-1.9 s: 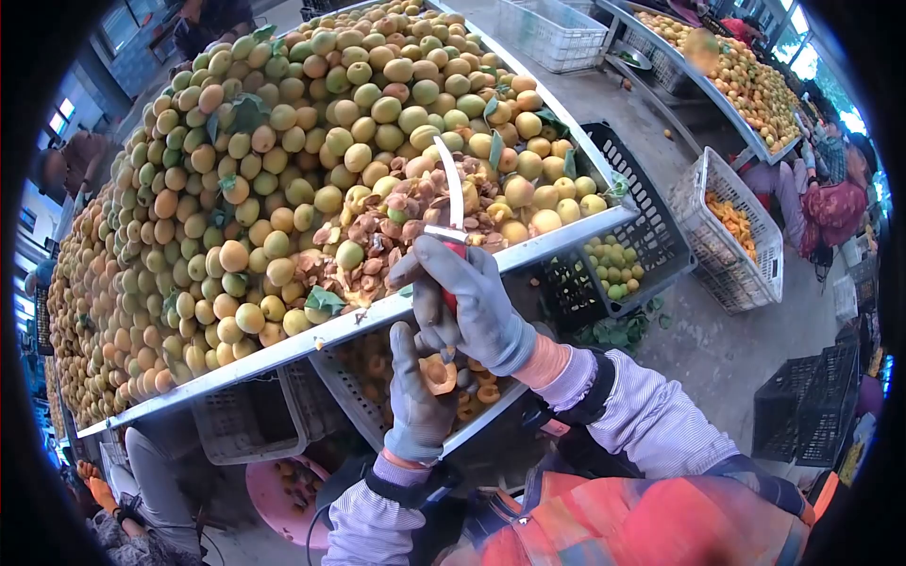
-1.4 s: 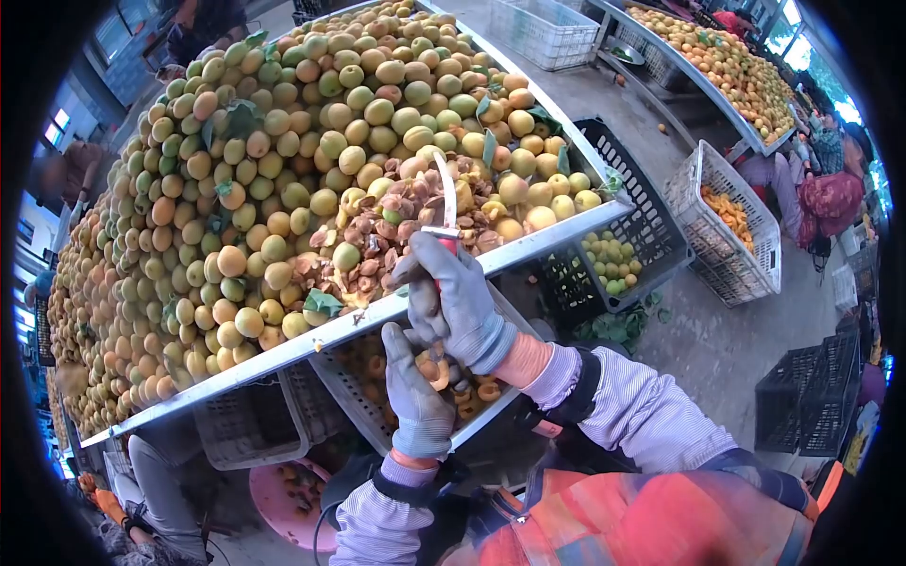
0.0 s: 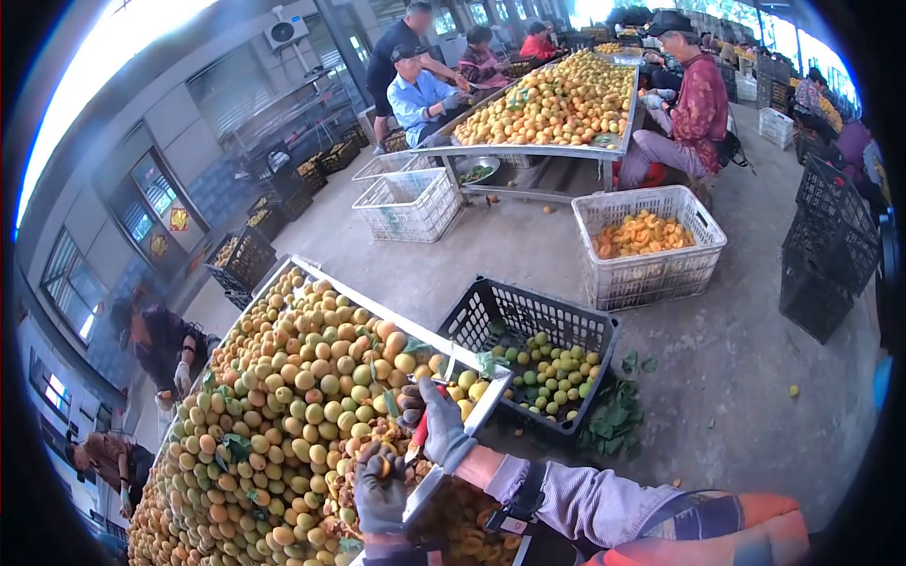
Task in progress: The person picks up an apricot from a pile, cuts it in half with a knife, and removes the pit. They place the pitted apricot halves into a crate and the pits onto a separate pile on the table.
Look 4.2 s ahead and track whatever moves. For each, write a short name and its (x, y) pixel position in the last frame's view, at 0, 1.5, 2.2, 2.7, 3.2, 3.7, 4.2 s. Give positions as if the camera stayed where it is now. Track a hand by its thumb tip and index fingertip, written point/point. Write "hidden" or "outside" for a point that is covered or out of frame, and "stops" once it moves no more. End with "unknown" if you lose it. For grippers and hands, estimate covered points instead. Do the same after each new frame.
red-handled curved knife: (432, 406) (419, 409) (415, 424) (411, 437) (406, 443) (383, 449) (377, 508)
pale yellow apricot: hidden hidden hidden hidden (292, 426) (295, 447) (368, 527)
left hand: (374, 458)/(371, 445) (319, 457)/(308, 455) (323, 453)/(307, 454) (320, 437)/(300, 424) (319, 440)/(299, 429) (300, 451)/(288, 443) (369, 537)/(359, 515)
right hand: (425, 378)/(411, 391) (404, 396)/(395, 418) (399, 411)/(391, 436) (395, 426)/(389, 450) (390, 434)/(386, 459) (375, 450)/(379, 478) (374, 515)/(394, 531)

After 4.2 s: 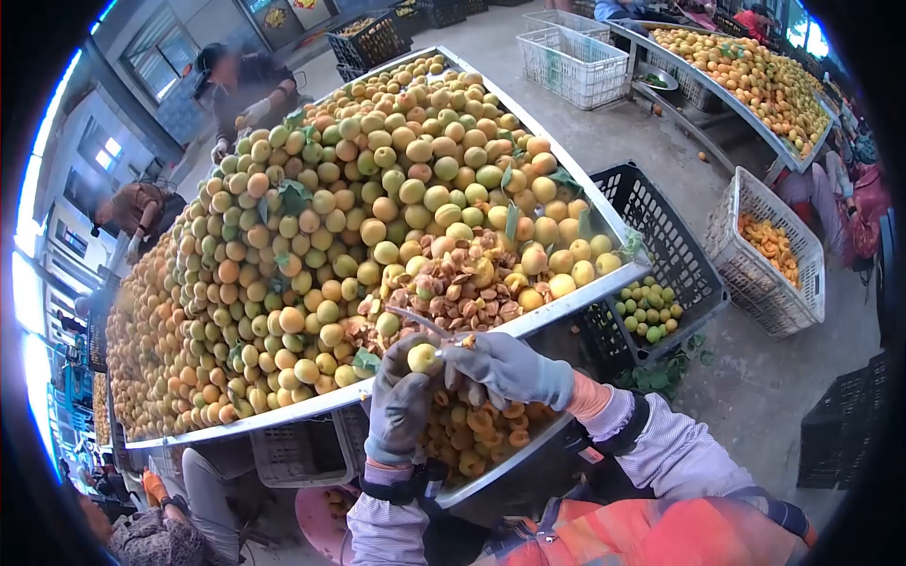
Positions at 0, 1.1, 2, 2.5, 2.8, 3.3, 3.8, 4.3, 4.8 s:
red-handled curved knife: (453, 338) (453, 357) (431, 354) (430, 371) stops
pale yellow apricot: (423, 358) (429, 369) (384, 362) (383, 359) (393, 358) (388, 363) (395, 359) stops
left hand: (420, 372)/(419, 336) (427, 378)/(432, 353) (374, 376)/(382, 338) (382, 376)/(379, 337) (388, 373)/(382, 340) (391, 370)/(388, 340) (406, 367)/(392, 338) (397, 368)/(395, 344) (395, 367)/(418, 360)
right hand: (449, 347)/(452, 377) (438, 373)/(447, 375) (447, 331)/(447, 398) (421, 383)/(431, 400) (425, 389)/(446, 390) (419, 393)/(430, 392) (420, 391)/(433, 399) (423, 396)/(434, 390) (422, 389)/(434, 386)

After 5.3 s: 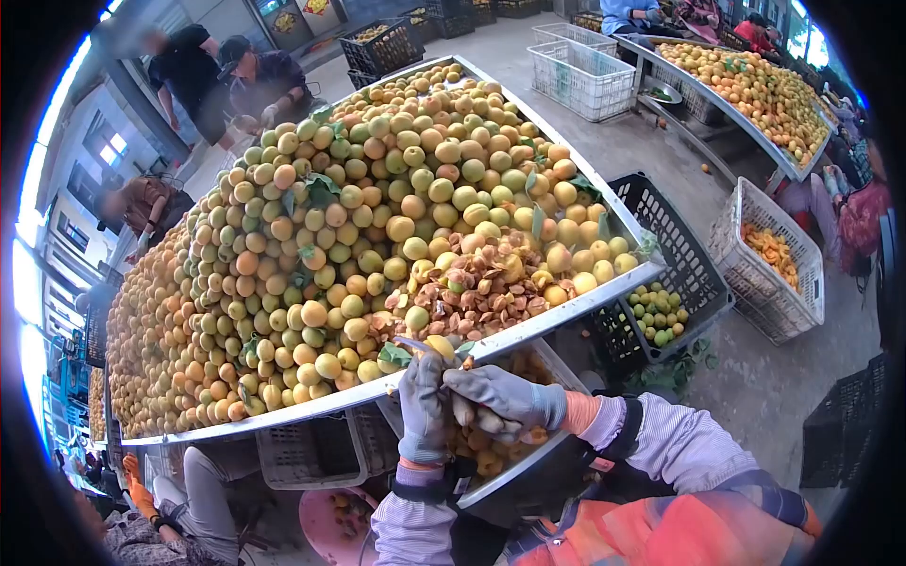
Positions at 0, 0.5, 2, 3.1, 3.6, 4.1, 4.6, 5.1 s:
red-handled curved knife: (460, 362) (479, 335) (514, 304) (527, 283) (516, 293) (517, 290) (533, 274) (570, 252)
pale yellow apricot: (439, 350) (465, 370) (498, 399) (491, 383) (483, 385) (483, 381) (472, 362) (401, 297)
left hand: (432, 357)/(449, 348) (486, 373)/(466, 354) (529, 412)/(503, 377) (489, 379)/(500, 379) (470, 375)/(491, 368) (462, 369)/(492, 366) (491, 346)/(504, 358) (416, 281)/(419, 294)
right hand: (454, 376)/(463, 414) (459, 350)/(474, 352) (478, 309)/(483, 341) (500, 279)/(495, 318) (486, 288)/(483, 330) (491, 281)/(489, 319) (510, 266)/(504, 300) (556, 233)/(535, 262)

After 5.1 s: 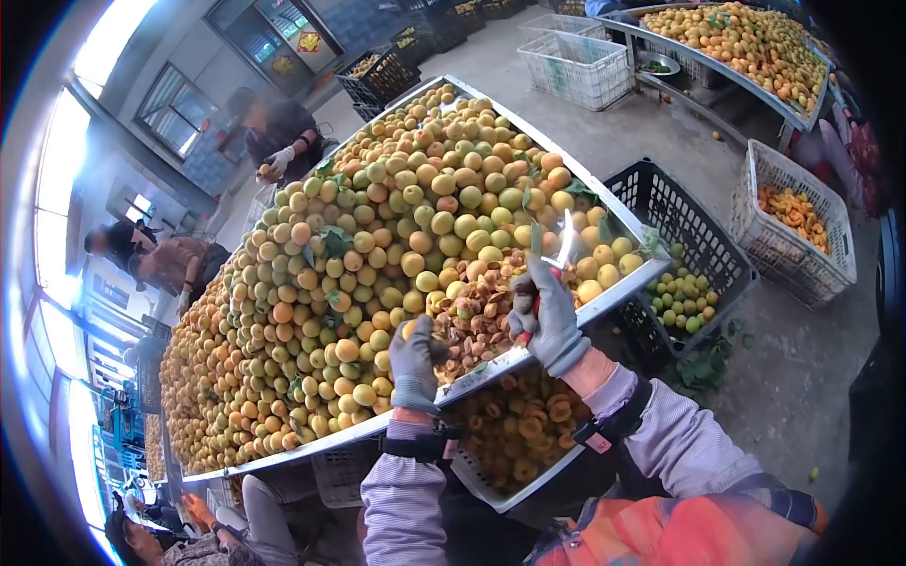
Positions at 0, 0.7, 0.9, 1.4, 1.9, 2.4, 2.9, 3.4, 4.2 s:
red-handled curved knife: (553, 272) (546, 284) (538, 289) (522, 301) (495, 322) (487, 325) (490, 322) (479, 330) (466, 349)
pale yellow apricot: (412, 331) (466, 380) hidden hidden hidden hidden hidden hidden hidden
yellow-green apricot: hidden hidden hidden (336, 302) (384, 323) (455, 335) (463, 331) (460, 345) (447, 371)
left hand: (422, 316)/(428, 326) (443, 370)/(441, 354) (363, 325)/(344, 322) (349, 304)/(325, 301) (390, 334)/(370, 306) (464, 359)/(447, 316) (440, 325)/(449, 305) (446, 347)/(461, 326) (424, 364)/(443, 346)
right hand: (537, 256)/(522, 286) (528, 269)/(516, 298) (524, 278)/(514, 308) (503, 295)/(497, 325) (475, 328)/(486, 349) (466, 337)/(471, 342) (466, 339)/(476, 342) (471, 345)/(486, 345) (460, 353)/(482, 389)

